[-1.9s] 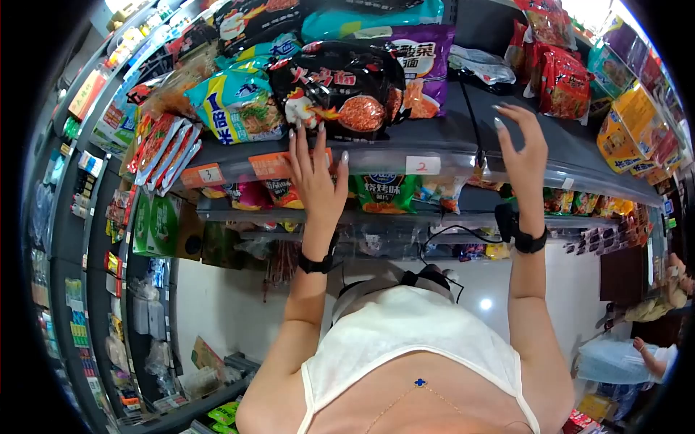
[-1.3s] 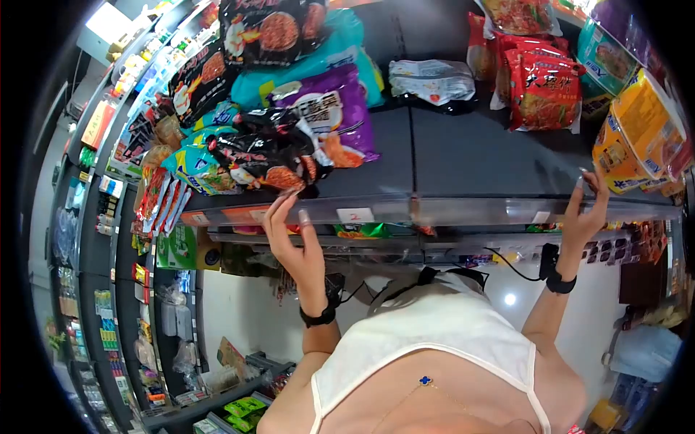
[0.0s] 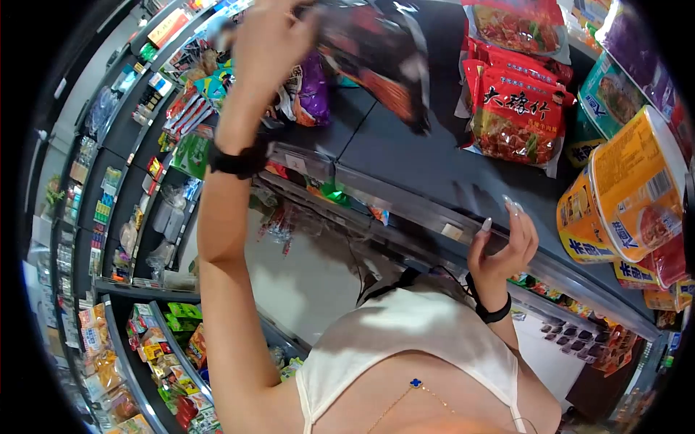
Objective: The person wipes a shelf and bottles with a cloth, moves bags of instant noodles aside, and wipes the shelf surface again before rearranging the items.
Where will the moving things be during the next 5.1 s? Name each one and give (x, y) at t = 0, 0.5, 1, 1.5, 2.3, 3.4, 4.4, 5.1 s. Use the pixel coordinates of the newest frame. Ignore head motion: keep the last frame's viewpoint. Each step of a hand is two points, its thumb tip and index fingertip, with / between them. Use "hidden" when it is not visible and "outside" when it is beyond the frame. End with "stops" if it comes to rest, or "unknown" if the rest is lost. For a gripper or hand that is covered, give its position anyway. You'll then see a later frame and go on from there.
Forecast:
black spicy chicken noodle multipack: (375, 60) (245, 38) (264, 35) (259, 45) stops
bunch of red noodle packets: (517, 116) (517, 116) (517, 116) (517, 116) (543, 155) (254, 163) (228, 186) (245, 193)
bunch of red noodle packets: (515, 30) (515, 30) (515, 30) (515, 30) (515, 30) (515, 30) (506, 36) (511, 86)
left hand: (306, 13)/(306, 4) (208, 27)/(202, 28) (249, 22)/(219, 4) (491, 89)/(491, 31) (513, 158)/(544, 106) (248, 202)/(222, 177) (198, 221)/(210, 206) (206, 219)/(216, 205)
right hand: (488, 226)/(510, 207) (490, 226)/(505, 210) (492, 226)/(507, 211) (491, 222)/(509, 205) (493, 221)/(512, 204) (389, 14)/outside outside (507, 74)/(503, 25)

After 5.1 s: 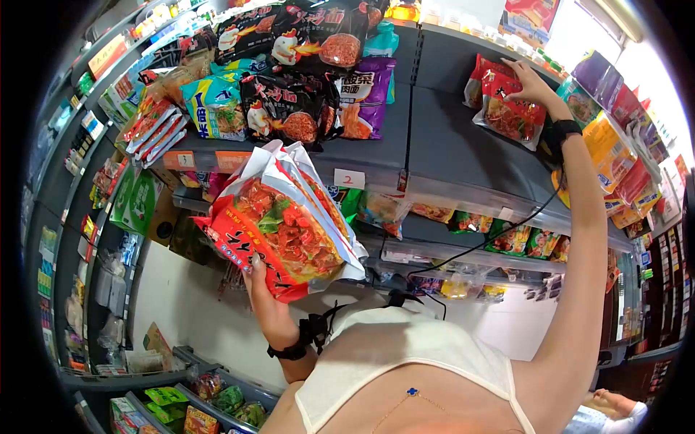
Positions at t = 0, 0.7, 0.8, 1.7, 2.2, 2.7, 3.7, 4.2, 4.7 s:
bunch of red noodle packets: (285, 220) (297, 225) (298, 225) (335, 217) (335, 223) (329, 224) (267, 259) (112, 143) (139, 111)
bunch of red noodle packets: (509, 105) (507, 111) (506, 111) (417, 230) (406, 244) (399, 245) (355, 255) (301, 221) (285, 209)
left hand: (251, 258)/(247, 240) (267, 256)/(259, 236) (270, 255)/(263, 235) (356, 241)/(323, 212) (347, 250)/(322, 215) (338, 250)/(314, 216) (253, 269)/(244, 265) (93, 156)/(104, 146) (114, 117)/(123, 116)
right hand: (507, 96)/(503, 61) (508, 116)/(500, 79) (510, 118)/(500, 82) (449, 226)/(439, 202) (434, 246)/(429, 219) (421, 245)/(420, 223) (372, 249)/(367, 228) (313, 215)/(315, 199) (285, 206)/(302, 191)

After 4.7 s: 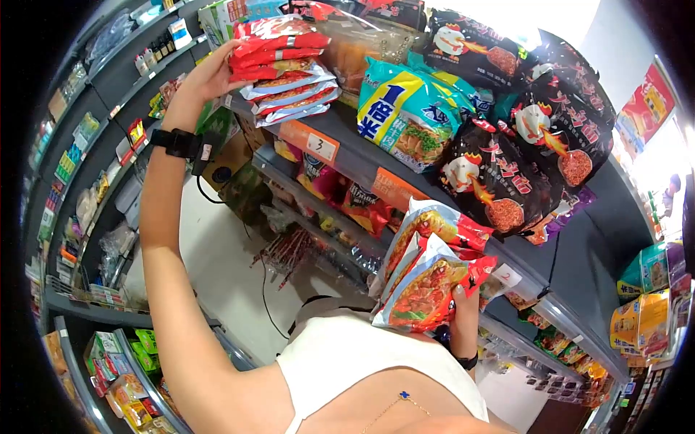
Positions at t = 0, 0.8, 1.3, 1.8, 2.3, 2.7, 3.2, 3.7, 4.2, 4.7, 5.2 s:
bunch of red noodle packets: (431, 269) (426, 253) (362, 157) (221, 18) (260, 17) (260, 20) (265, 15) (272, 19) stops
left hand: (237, 39)/(249, 44) (255, 134)/(252, 86) (322, 228)/(304, 142) (189, 34)/(203, 25) (241, 7)/(243, 28) outside/(237, 18) (228, 8)/(248, 13) (211, 23)/(218, 9) (204, 167)/(191, 135) (410, 226)/(417, 210) (496, 308)/(513, 303)
right hand: (454, 285)/(459, 263) (444, 280)/(460, 250) (350, 226)/(399, 157) (221, 18)/(266, 6) (280, 5)/(295, 9) (266, 50)/(287, 15) (291, 17)/(299, 6) (240, 181)/(222, 148) (505, 273)/(535, 253) (546, 343)/(553, 341) (555, 363)/(561, 361)

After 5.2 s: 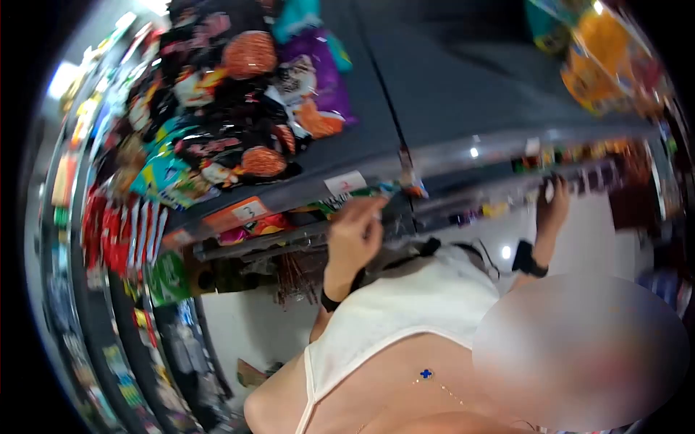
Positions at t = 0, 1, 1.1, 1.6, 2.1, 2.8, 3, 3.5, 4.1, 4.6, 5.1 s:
left hand: (370, 217)/(381, 198) (353, 169)/(343, 167) (375, 172)/(365, 169) (470, 211)/(484, 187) (449, 195)/(449, 164) (425, 285)/(422, 283) (390, 295)/(383, 296) (357, 261)/(345, 250) (560, 165)/(571, 154) (545, 102)/(536, 82) (544, 102)/(529, 89)
right hand: (544, 183)/(551, 176) (571, 134)/(584, 126) (568, 135)/(580, 126) (560, 143)/(575, 127) (496, 183)/(501, 157) (437, 262)/(429, 259) (416, 255)/(411, 252) (454, 207)/(448, 205) (545, 229)/(543, 224) (657, 161)/(661, 147) unknown

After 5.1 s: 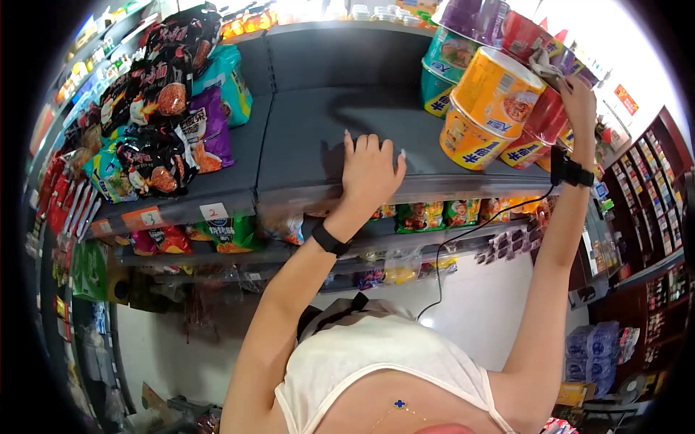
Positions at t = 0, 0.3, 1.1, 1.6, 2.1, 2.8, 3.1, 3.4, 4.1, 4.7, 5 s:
light grey cleaning cloth: (548, 69) (581, 86) (363, 174) (360, 170) (356, 170) (403, 115) (409, 126) (410, 163) (394, 155) (288, 124) (302, 109)
left hand: (397, 157)/(386, 145) (398, 154)/(394, 140) (320, 134)/(312, 97) (344, 161)/(342, 145) (344, 162)/(342, 144) (320, 143)/(320, 123) (319, 142)/(318, 119) (320, 139)/(314, 114) (327, 149)/(330, 129) (278, 160)/(271, 134) (274, 153)/(271, 133)
right hand: (556, 77)/(560, 75) (610, 96)/(609, 95) (411, 144)/(418, 110) (368, 158)/(357, 143) (364, 164)/(358, 142) (413, 127)/(415, 113) (407, 118)/(411, 115) (423, 155)/(420, 148) (400, 167)/(403, 151) (288, 134)/(281, 116) (305, 114)/(303, 104)

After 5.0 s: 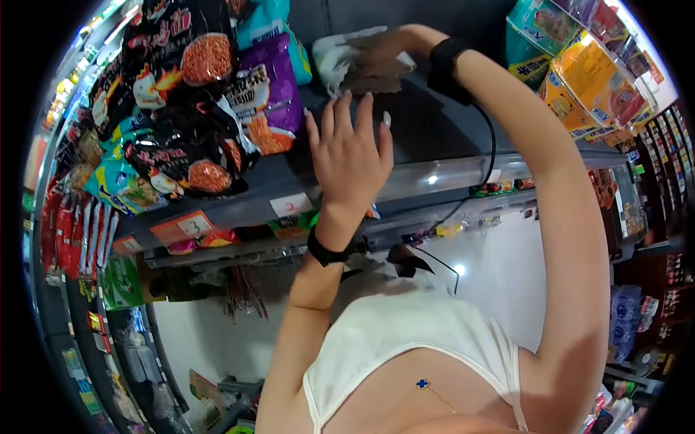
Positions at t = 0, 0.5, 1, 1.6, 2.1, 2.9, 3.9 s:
light grey cleaning cloth: (358, 62) (460, 94) (469, 108) (494, 115) (450, 133) (499, 129) (353, 63)
left hand: (378, 124)/(369, 97) (380, 121)/(377, 96) (479, 139)/(466, 110) (493, 142)/(489, 106) (445, 171)/(446, 135) (502, 140)/(491, 130) (368, 122)/(341, 96)
right hand: (365, 68)/(357, 56) (467, 101)/(464, 98) (484, 128)/(470, 106) (500, 135)/(486, 104) (451, 162)/(444, 128) (510, 150)/(506, 129) (373, 74)/(354, 56)

